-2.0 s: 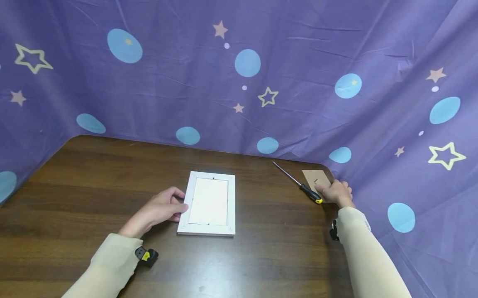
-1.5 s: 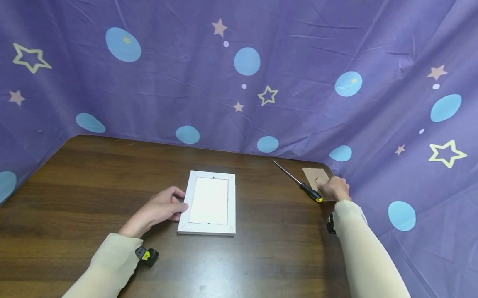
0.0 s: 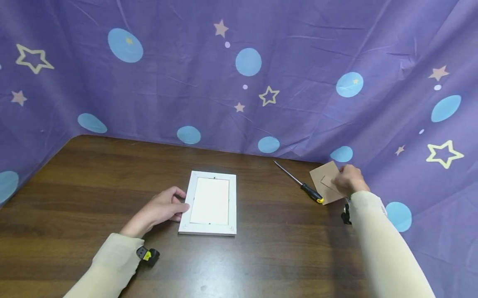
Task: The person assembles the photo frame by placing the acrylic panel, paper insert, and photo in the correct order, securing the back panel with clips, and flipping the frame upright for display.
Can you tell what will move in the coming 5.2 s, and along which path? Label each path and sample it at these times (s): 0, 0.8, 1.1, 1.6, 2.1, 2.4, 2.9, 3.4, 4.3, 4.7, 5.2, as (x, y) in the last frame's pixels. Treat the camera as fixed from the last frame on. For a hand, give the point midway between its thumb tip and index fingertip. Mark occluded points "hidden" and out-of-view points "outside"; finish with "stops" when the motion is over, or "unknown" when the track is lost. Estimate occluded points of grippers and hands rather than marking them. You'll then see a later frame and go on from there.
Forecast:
brown cardboard back panel with stand: (329, 182) (293, 158) (267, 167) (232, 182) (217, 191) (214, 194) (211, 197) stops
right hand: (331, 178) (296, 152) (270, 160) (237, 176) (224, 184) (221, 187) (218, 190) stops

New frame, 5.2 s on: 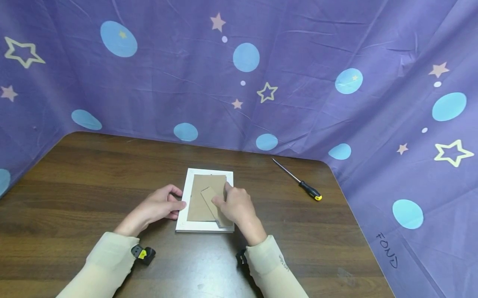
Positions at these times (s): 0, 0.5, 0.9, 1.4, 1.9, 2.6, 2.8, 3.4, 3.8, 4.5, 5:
screwdriver with black and yellow handle: (300, 182) (300, 182) (300, 182) (300, 182) (300, 182) (300, 182) (300, 182) (300, 182) (300, 182) (295, 179) (286, 171)
right hand: (214, 189) (212, 190) (211, 191) (211, 192) (211, 193) (217, 192) (232, 184) (289, 171) (295, 178) (290, 180) (278, 172)

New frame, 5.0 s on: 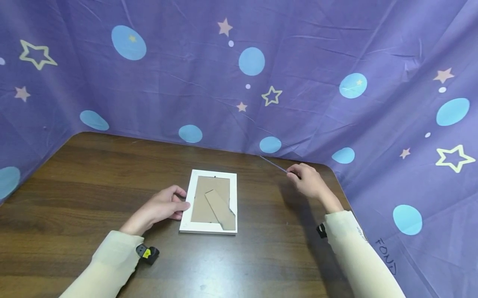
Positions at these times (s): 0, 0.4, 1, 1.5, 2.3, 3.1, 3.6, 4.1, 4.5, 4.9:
screwdriver with black and yellow handle: (290, 174) (274, 172) (256, 175) (253, 175) (250, 164) (245, 162) (234, 160) (231, 159) (239, 158) (234, 161)
right hand: (281, 174) (267, 173) (250, 176) (248, 178) (247, 166) (241, 164) (239, 157) (235, 155) (234, 161) (233, 162)

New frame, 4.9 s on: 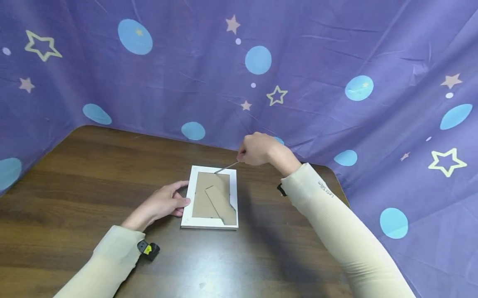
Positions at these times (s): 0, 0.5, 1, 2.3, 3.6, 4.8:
screwdriver with black and yellow handle: (240, 161) (247, 165) (246, 169) (238, 185) (230, 197) (234, 194)
right hand: (237, 160) (238, 166) (237, 169) (234, 188) (230, 202) (230, 197)

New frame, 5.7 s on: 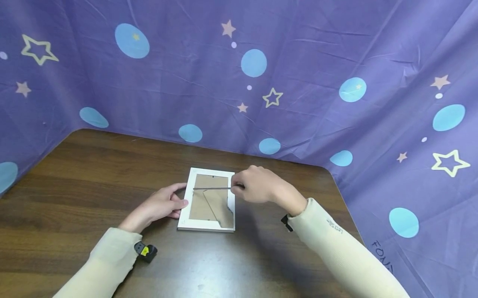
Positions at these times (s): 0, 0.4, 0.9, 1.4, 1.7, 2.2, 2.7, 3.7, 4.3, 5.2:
screwdriver with black and yellow handle: (232, 188) (229, 184) (225, 182) (223, 182) (221, 180) (217, 175) (214, 174) (224, 176) (229, 178) (236, 185)
right hand: (229, 191) (224, 186) (220, 183) (218, 184) (220, 181) (219, 173) (216, 172) (221, 178) (225, 181) (231, 187)

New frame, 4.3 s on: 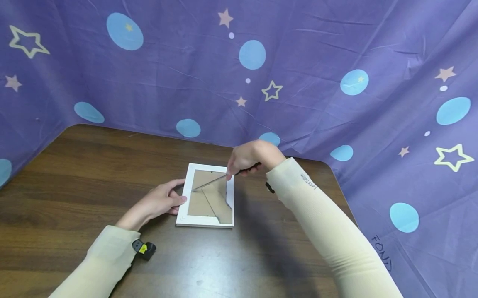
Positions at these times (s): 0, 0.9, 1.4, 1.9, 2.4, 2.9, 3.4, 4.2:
screwdriver with black and yellow handle: (227, 175) (234, 181) (235, 185) (235, 190) stops
right hand: (224, 177) (230, 184) (231, 188) (232, 194) stops

